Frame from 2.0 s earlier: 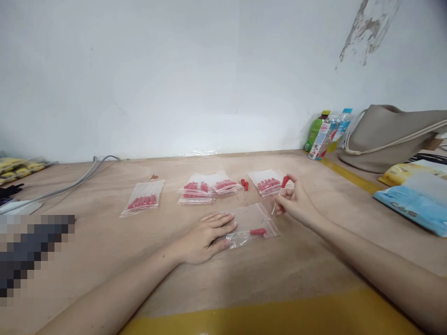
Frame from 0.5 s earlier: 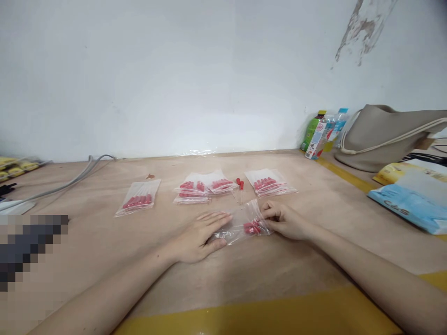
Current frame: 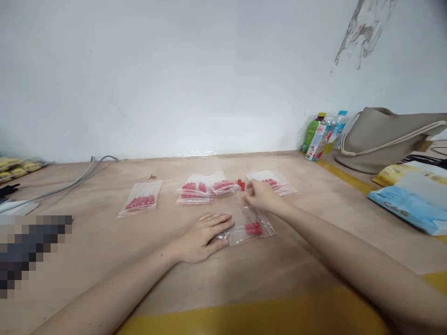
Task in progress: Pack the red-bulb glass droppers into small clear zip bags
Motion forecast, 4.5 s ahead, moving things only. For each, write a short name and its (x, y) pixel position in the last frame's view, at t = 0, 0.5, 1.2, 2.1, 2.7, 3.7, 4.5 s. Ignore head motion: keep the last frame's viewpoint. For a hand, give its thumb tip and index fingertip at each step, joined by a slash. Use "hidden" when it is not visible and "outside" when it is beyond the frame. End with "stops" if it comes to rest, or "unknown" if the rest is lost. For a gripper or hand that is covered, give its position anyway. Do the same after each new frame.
red-bulb glass dropper: (243, 192) (255, 196) (273, 203) (246, 221) (245, 223) (245, 223) hidden
red-bulb glass dropper: (240, 183) (240, 183) (240, 183) (240, 183) (245, 186) (255, 210) (246, 217)

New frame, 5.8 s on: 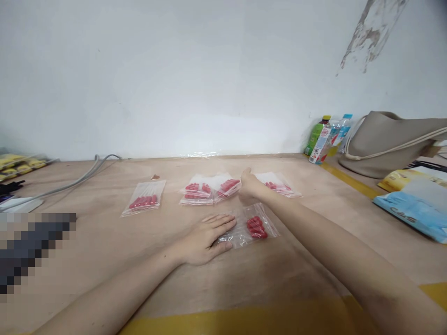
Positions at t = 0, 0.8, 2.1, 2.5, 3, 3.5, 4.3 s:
clear zip bag for droppers: (249, 227) hidden (247, 225) (246, 226) (247, 219) (255, 194) (229, 188)
red-bulb glass dropper: hidden (279, 196) (249, 213) (244, 214) hidden hidden hidden
thick stack of bagged droppers: (198, 190) (198, 190) (198, 190) (198, 190) (194, 189) (173, 191) (169, 193)
stack of bagged droppers: (226, 186) (232, 191) (232, 191) (232, 191) (231, 190) (208, 191) (198, 188)
right hand: (244, 192)/(242, 172) (272, 200)/(289, 181) (256, 208)/(257, 210) (259, 207)/(255, 211) (257, 206)/(263, 211) (265, 192)/(269, 192) (250, 197)/(247, 194)

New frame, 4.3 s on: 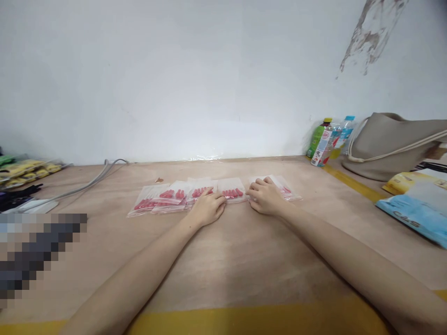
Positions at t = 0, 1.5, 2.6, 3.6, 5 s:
left hand: (225, 204)/(228, 203) (225, 199)/(224, 203) (231, 198)/(229, 201) (234, 202)/(233, 198) (243, 196)/(241, 199)
right hand: (251, 200)/(248, 197) (243, 198)/(245, 202) (249, 195)/(248, 199) (256, 205)/(244, 192) (269, 192)/(268, 194)

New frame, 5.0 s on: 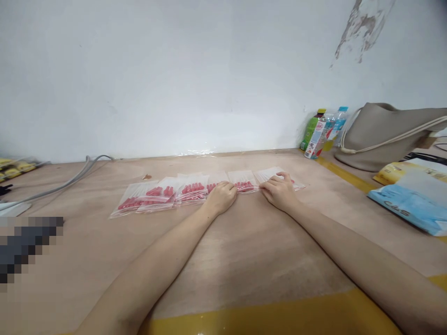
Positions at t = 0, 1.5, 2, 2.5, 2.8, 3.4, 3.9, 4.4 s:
clear zip bag for droppers: (218, 183) (218, 183) (218, 183) (218, 183) (218, 183) (208, 185) hidden hidden
small stack of bagged droppers: (131, 200) (131, 200) (131, 200) (131, 200) (131, 200) (126, 200) (115, 199) (115, 199)
thick stack of bagged droppers: (160, 194) (160, 194) (160, 194) (160, 194) (160, 194) (153, 194) (140, 195) (140, 194)
stack of bagged droppers: (191, 188) (191, 188) (191, 188) (191, 188) (191, 188) (184, 190) (169, 193) (169, 193)
zip bag of red droppers: (242, 181) (244, 181) (252, 180) (252, 180) (243, 182) (230, 186) (218, 187) (205, 186)
zip bag of red droppers: hidden hidden hidden hidden hidden (256, 186) (245, 189) (239, 187)
left hand: (236, 191)/(234, 194) (250, 188)/(247, 191) (248, 187)/(242, 187) (238, 184)/(240, 187) (238, 192)/(241, 188) (231, 201)/(229, 190) (235, 206)/(233, 193) (229, 203)/(223, 196)
right hand: (262, 186)/(261, 189) (264, 186)/(263, 189) (268, 182)/(269, 186) (270, 182)/(271, 186) (260, 189)/(260, 189) (252, 206)/(250, 189) (259, 199)/(248, 189) (255, 198)/(245, 191)

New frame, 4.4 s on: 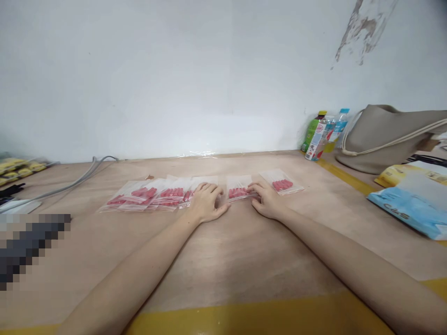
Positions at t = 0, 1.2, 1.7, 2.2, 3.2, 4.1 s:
fanned stack of bagged droppers: (281, 181) (281, 181) (281, 181) (281, 181) (280, 182) (238, 188)
zip bag of red droppers: (239, 188) (235, 188) (235, 186) (234, 186) (236, 187) (211, 187)
left hand: (229, 204)/(224, 197) (226, 197)/(224, 202) (235, 197)/(237, 198) (241, 197)/(240, 199) (231, 197)/(230, 194) (205, 199)/(206, 192)
right hand: (255, 199)/(245, 192) (254, 194)/(254, 197) (246, 197)/(246, 199) (246, 196)/(246, 199) (259, 195)/(260, 181) (239, 208)/(236, 188)

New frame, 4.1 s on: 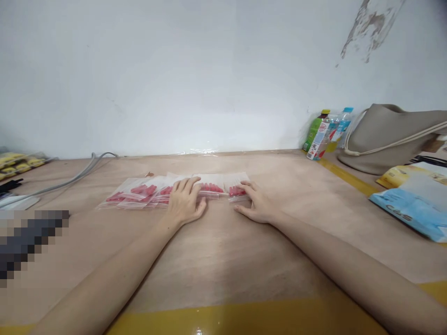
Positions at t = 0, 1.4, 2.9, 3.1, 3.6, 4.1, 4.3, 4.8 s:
left hand: (205, 197)/(206, 190) (230, 193)/(227, 197) (230, 192)/(230, 194) (228, 192)/(228, 192) (245, 193)/(244, 194) (240, 192)/(238, 195) (234, 192)/(231, 196) (234, 194)/(232, 193)
right hand: (239, 207)/(237, 186) (255, 190)/(253, 193) (243, 193)/(243, 193) (252, 191)/(253, 193) (250, 192)/(250, 195) (253, 191)/(253, 194) (258, 191)/(256, 193) (260, 191)/(261, 195)

